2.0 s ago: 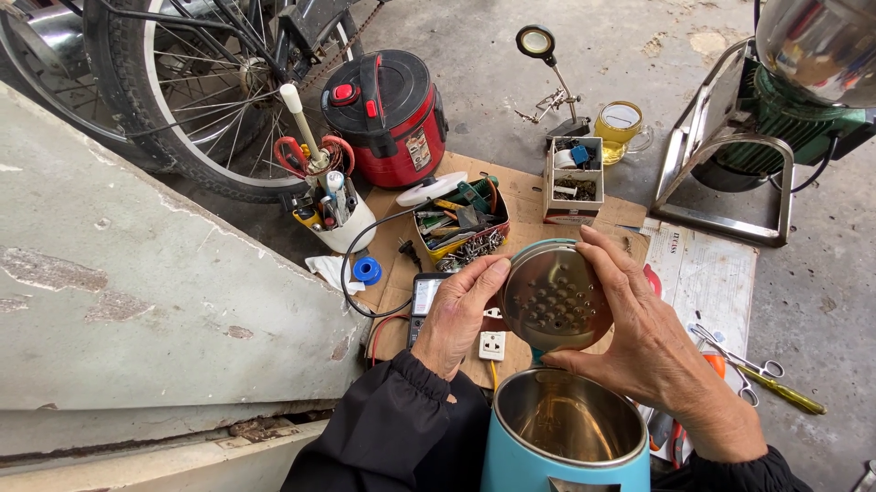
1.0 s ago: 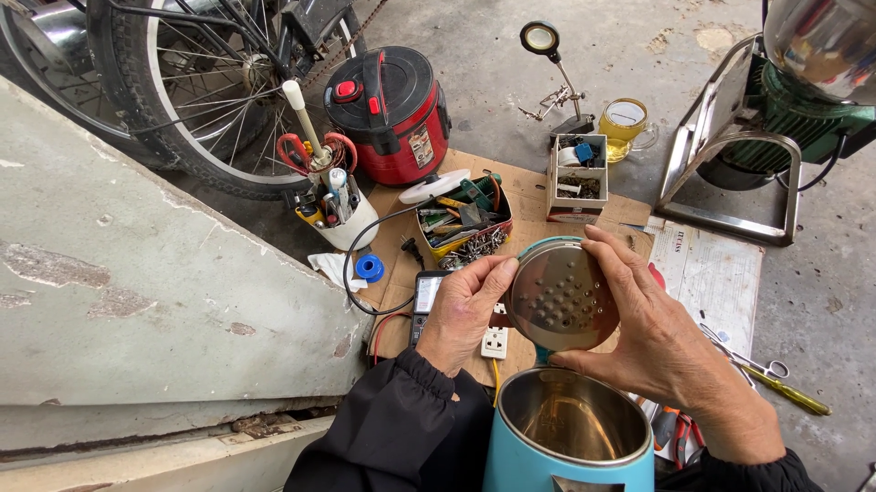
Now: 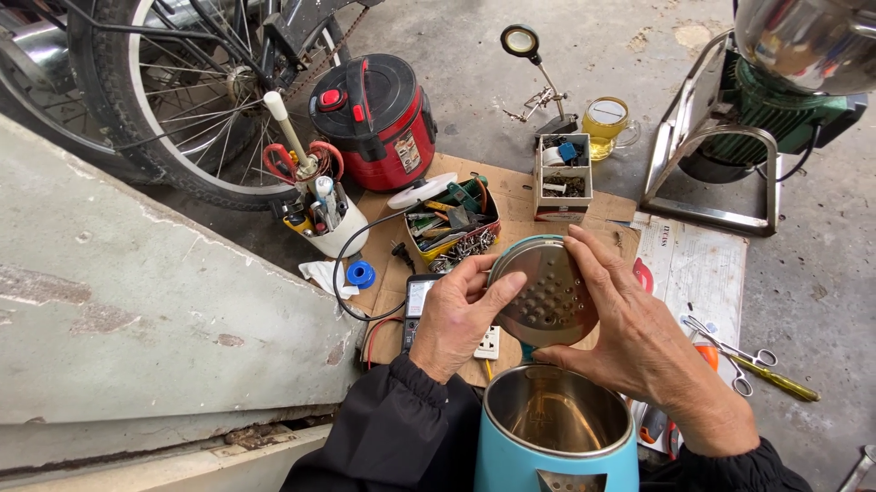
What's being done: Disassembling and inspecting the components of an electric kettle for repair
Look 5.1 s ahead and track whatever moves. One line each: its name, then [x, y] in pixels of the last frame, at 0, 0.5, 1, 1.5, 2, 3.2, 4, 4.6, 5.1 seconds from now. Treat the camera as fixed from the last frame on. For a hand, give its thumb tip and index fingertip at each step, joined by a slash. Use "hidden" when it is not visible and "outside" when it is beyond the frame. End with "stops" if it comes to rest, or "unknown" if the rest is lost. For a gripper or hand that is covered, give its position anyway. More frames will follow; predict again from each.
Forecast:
light blue electric kettle with hinged lid: [556, 413] [552, 421] [554, 419] [554, 419] [553, 436] [546, 455] stops
left hand: [516, 285]/[512, 265] [512, 290]/[505, 268] [515, 276]/[509, 262] [516, 274]/[508, 263] [528, 302]/[509, 263] [508, 333]/[504, 274] [502, 332]/[505, 287] [508, 335]/[509, 286] [501, 330]/[504, 287]
right hand: [546, 366]/[567, 235] [618, 277]/[590, 274] [607, 270]/[585, 266] [573, 350]/[604, 255] [579, 339]/[593, 257] [581, 334]/[567, 317] [572, 342]/[564, 316] stops

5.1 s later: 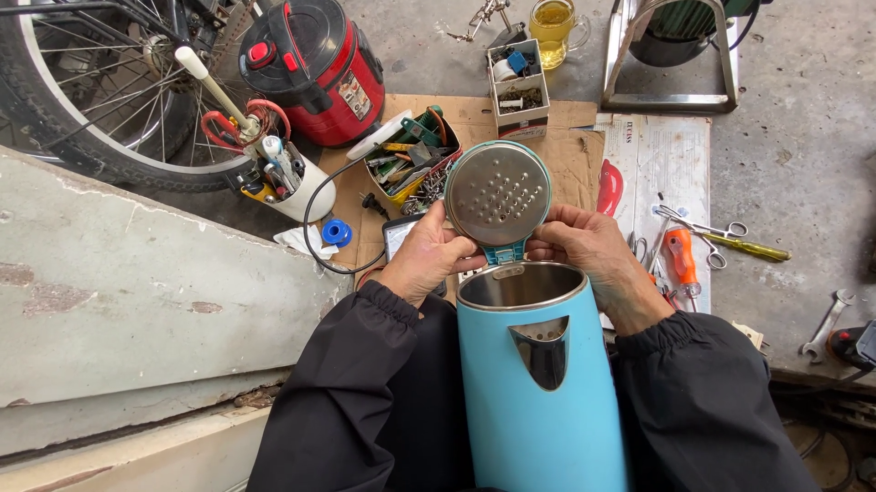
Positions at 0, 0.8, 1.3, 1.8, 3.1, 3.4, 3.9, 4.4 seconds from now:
left hand: [472, 246]/[468, 206] [465, 245]/[474, 210] [487, 235]/[475, 213] [491, 222]/[470, 216] [502, 247]/[441, 154] [502, 248]/[440, 162] stops
right hand: [539, 236]/[531, 222] [534, 238]/[535, 224] [525, 243]/[527, 224] [517, 246]/[517, 224] [541, 241]/[517, 214] stops

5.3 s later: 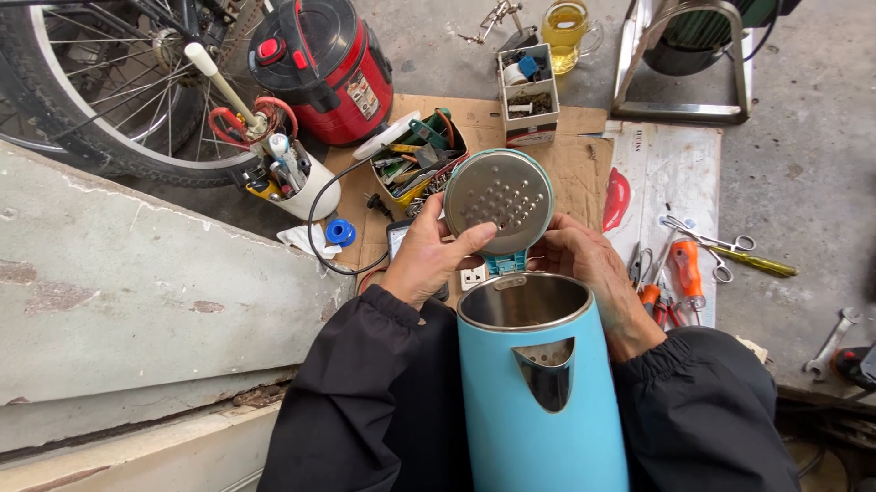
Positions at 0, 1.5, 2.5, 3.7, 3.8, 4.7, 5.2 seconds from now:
light blue electric kettle with hinged lid: [532, 354] [546, 240] [561, 239] [568, 236] [563, 232] [553, 233] [555, 235]
left hand: [493, 228]/[468, 193] [491, 180]/[460, 173] [577, 249]/[559, 177] [559, 200]/[556, 135] [533, 179]/[534, 135] [498, 179]/[473, 153] [498, 178]/[472, 155]
right hand: [548, 239]/[522, 227] [662, 228]/[621, 221] [670, 209]/[632, 202] [611, 239]/[614, 213] [611, 240]/[613, 214] [612, 244]/[617, 215] [614, 248]/[617, 218]

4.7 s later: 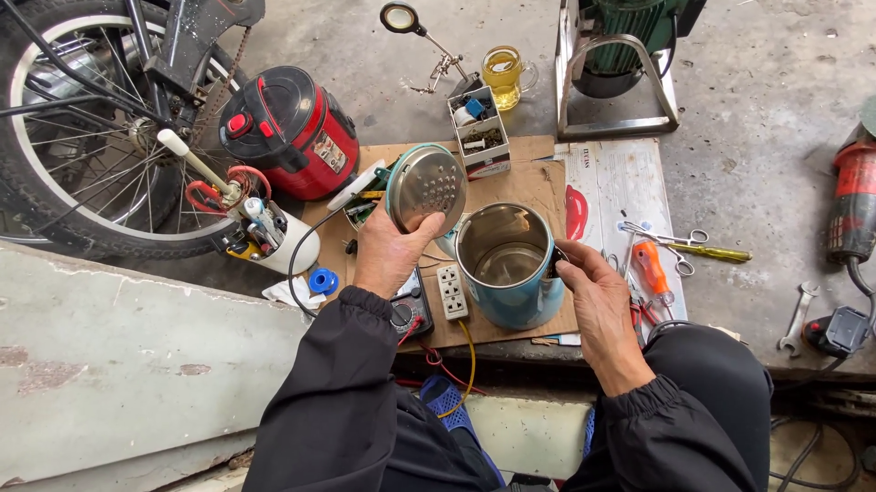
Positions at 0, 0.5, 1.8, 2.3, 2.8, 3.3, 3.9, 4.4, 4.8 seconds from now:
light blue electric kettle with hinged lid: [502, 262] [505, 264] [496, 233] [488, 231] [484, 233] [487, 231] [495, 256] [493, 264] [482, 265]
left hand: [445, 221]/[420, 201] [445, 220]/[419, 202] [389, 196]/[376, 184] [382, 195]/[371, 184] [382, 197]/[372, 187] [387, 194]/[382, 193] [445, 219]/[435, 213] [449, 235]/[436, 183] [435, 235]/[442, 175]
right hand: [558, 265]/[558, 238] [560, 268]/[558, 241] [493, 268]/[508, 219] [480, 276]/[497, 221] [477, 278]/[497, 222] [493, 266]/[514, 221] [564, 254]/[581, 245] [419, 221]/[472, 133] [429, 235]/[481, 134]

